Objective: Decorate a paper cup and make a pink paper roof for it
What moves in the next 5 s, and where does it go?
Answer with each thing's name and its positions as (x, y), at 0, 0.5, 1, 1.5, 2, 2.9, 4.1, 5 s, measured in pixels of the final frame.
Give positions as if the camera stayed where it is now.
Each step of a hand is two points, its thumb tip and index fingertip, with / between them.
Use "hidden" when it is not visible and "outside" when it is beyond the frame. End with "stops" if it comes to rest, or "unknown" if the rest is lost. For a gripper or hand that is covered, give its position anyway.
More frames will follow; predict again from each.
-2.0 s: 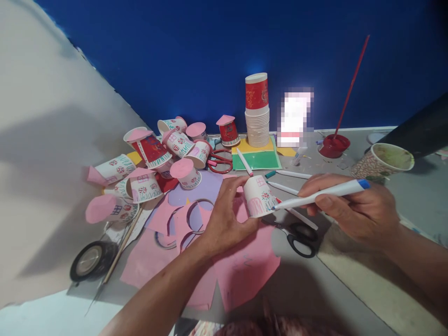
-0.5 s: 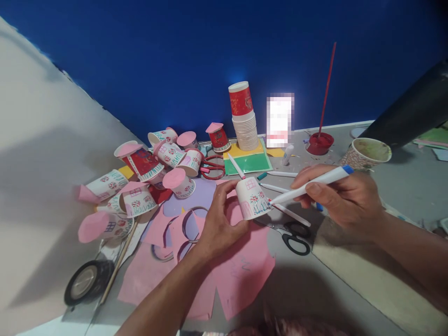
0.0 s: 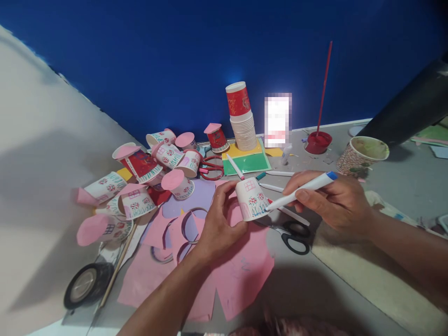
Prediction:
white decorated paper cup: (251, 199) (251, 198) (252, 198) (252, 195) (253, 195) (253, 197) (245, 198) (238, 188)
white marker with blue end: (301, 191) (302, 190) (311, 183) (314, 180) (315, 178) (315, 180) (319, 174) (312, 168)
left hand: (249, 220)/(242, 184) (248, 221)/(241, 185) (251, 219)/(242, 184) (255, 217)/(240, 183) (256, 216)/(240, 183) (254, 216)/(239, 182) (246, 218)/(239, 183) (221, 184)/(245, 193)
right hand: (295, 193)/(289, 200) (296, 189)/(291, 199) (302, 181)/(294, 191) (305, 177)/(295, 187) (307, 177)/(295, 188) (304, 178)/(292, 189) (309, 176)/(294, 179) (290, 174)/(280, 173)

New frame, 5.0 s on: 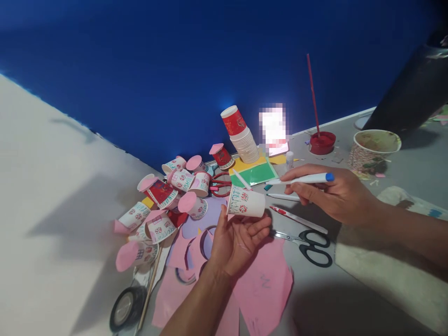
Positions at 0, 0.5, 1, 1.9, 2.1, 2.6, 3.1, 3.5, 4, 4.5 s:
white decorated paper cup: (246, 203) (254, 208) (268, 222) (266, 222) (262, 213) (252, 207) (253, 207) (238, 200) (252, 205) (267, 195)
white marker with blue end: (307, 179) (295, 185) (269, 186) (273, 187) (278, 179) (310, 147) (311, 158) (318, 164) stops
white marker with red tip: (300, 220) (300, 220) (300, 220) (300, 220) (300, 220) (300, 220) (300, 220) (289, 217) (295, 193) (296, 189)
white marker with teal tip: (283, 196) (283, 196) (283, 196) (283, 196) (283, 196) (283, 196) (283, 196) (283, 196) (289, 187) hidden
left hand: (229, 201)/(254, 207) (258, 225)/(237, 201) (264, 234)/(260, 206) (268, 249)/(249, 201) (258, 229)/(244, 198) (252, 219)/(236, 195) (250, 220)/(239, 198) (242, 211)/(222, 195) (250, 219)/(242, 198) (271, 213)/(259, 182)
right hand: (288, 187)/(281, 184) (280, 193)/(274, 190) (279, 230)/(254, 198) (291, 253)/(260, 190) (286, 238)/(261, 182) (308, 165)/(306, 161) (308, 172)/(315, 171) (292, 219)/(296, 212) (302, 192)/(310, 194) (301, 196)/(315, 199)

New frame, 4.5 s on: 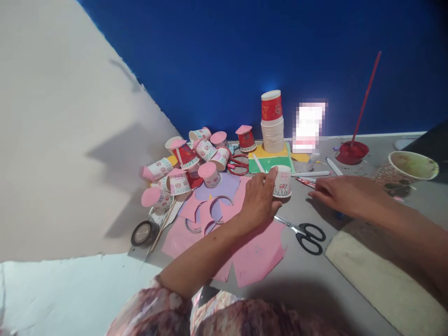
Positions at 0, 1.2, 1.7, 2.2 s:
white decorated paper cup: (281, 182) (289, 197) (289, 197) (274, 220)
pink paper sheet with scalloped edge: (258, 250) (284, 256) (284, 260) (292, 269)
black-handled scissors: (301, 232) (307, 229) (305, 217) (305, 217)
white marker with red tip: (309, 185) (319, 187) stops
left hand: (278, 200)/(277, 169) (310, 302)/(292, 245) (299, 293)/(291, 250) (298, 293)/(288, 259)
right hand: (311, 193)/(323, 199) (313, 228)/(320, 231) (293, 198)/(299, 184) (276, 224)/(277, 209)

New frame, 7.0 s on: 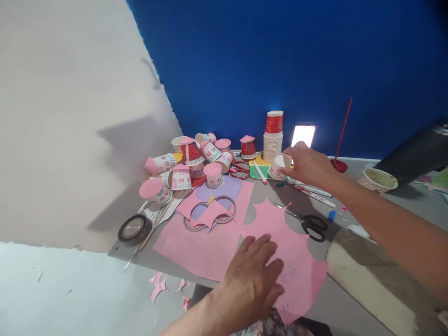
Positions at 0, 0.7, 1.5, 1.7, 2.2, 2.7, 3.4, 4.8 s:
pink paper sheet with scalloped edge: (287, 259) (256, 242) (256, 242) (256, 242) (256, 242) (286, 252) (288, 245) (286, 239)
gray metal ring: (223, 209) (224, 210) (254, 239) (254, 240) (274, 234) (270, 219) (275, 211) (274, 211)
small pink paper scrap: (204, 212) (211, 212) (198, 206) (183, 192) (187, 199) stops
black-handled scissors: (305, 222) (305, 222) (305, 222) (305, 222) (305, 222) (309, 221) (313, 221) (302, 199)
left hand: (281, 288)/(279, 271) (205, 219)/(208, 203) (192, 210)/(196, 203) (178, 197)/(179, 188) (262, 271)/(261, 262) (269, 238)/(275, 198) (274, 222)/(281, 192) (272, 230)/(271, 235)
right hand: (280, 166)/(287, 158) (245, 212)/(237, 212) (268, 251)/(269, 258) (271, 252)/(270, 260) (292, 245)/(290, 253) (292, 227)/(288, 227) (322, 225)/(326, 224) (286, 219)/(279, 218)

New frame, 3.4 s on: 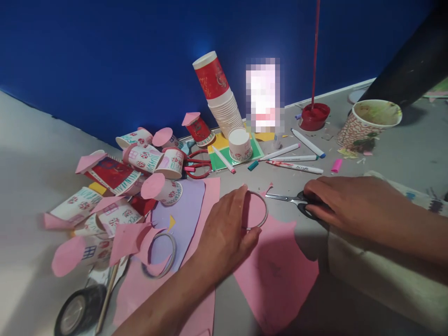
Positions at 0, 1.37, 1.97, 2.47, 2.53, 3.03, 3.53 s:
pink paper sheet with scalloped edge: (273, 261) (269, 253) stops
black-handled scissors: (300, 201) (289, 185) stops
left hand: (253, 226)/(250, 187) (251, 244)/(253, 248) (258, 248)/(259, 238) (254, 248)/(258, 238) (254, 248)/(258, 238) (246, 241)/(253, 236) (244, 237)/(253, 232)
right hand: (310, 204)/(315, 201) (264, 225)/(258, 218) (276, 218)/(266, 220) (270, 219)/(261, 222) (269, 219)/(261, 222) (274, 186)/(270, 191) (273, 187)/(272, 194)

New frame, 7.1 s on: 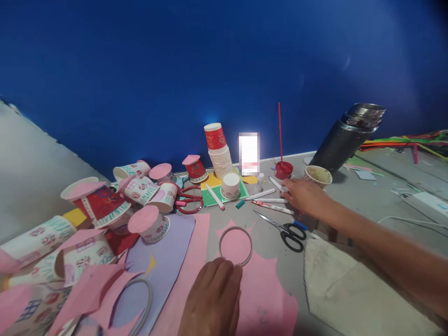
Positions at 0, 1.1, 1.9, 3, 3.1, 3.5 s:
white marker with blue end: (279, 186) hidden (234, 240) (240, 237) (239, 238) (233, 238)
left hand: (230, 283)/(243, 272) (233, 284)/(246, 272) (245, 292)/(247, 277) (244, 294)/(245, 288) (242, 294)/(246, 288) (241, 293)/(243, 292)

